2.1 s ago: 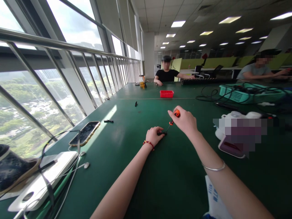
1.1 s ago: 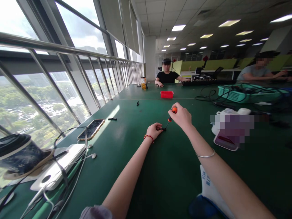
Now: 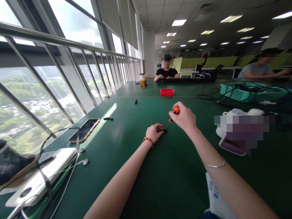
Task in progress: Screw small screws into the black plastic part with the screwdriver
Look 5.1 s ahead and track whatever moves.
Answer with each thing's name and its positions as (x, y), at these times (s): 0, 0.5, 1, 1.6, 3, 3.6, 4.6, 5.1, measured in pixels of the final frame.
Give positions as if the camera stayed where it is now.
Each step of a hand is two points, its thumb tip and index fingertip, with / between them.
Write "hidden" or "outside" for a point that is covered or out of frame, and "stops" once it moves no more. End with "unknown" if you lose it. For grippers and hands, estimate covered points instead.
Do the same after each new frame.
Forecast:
orange and black screwdriver: (173, 117) (171, 116) (172, 119) (172, 115) (168, 115) (167, 116) (173, 114) (172, 116)
right hand: (171, 111)/(174, 112) (169, 113)/(171, 110) (170, 112)/(172, 111) (169, 106)/(173, 112) (166, 110)/(168, 113) (164, 110)/(167, 113) (172, 105)/(175, 111) (171, 108)/(173, 113)

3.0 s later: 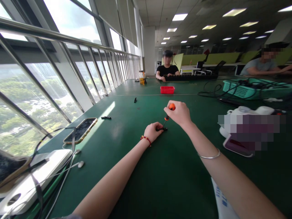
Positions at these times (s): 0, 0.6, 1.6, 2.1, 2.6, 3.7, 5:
right hand: (166, 108)/(169, 112) (164, 108)/(167, 112) (173, 103)/(176, 110) (171, 106)/(173, 111) (172, 106)/(174, 112) (172, 106)/(175, 112) (166, 107)/(168, 110)

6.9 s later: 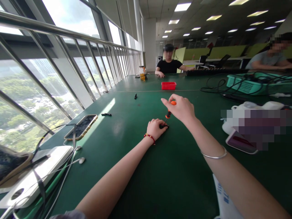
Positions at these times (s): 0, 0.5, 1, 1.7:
right hand: (164, 101)/(170, 106) (165, 103)/(168, 107) (164, 107)/(167, 107) (164, 107)/(167, 106)

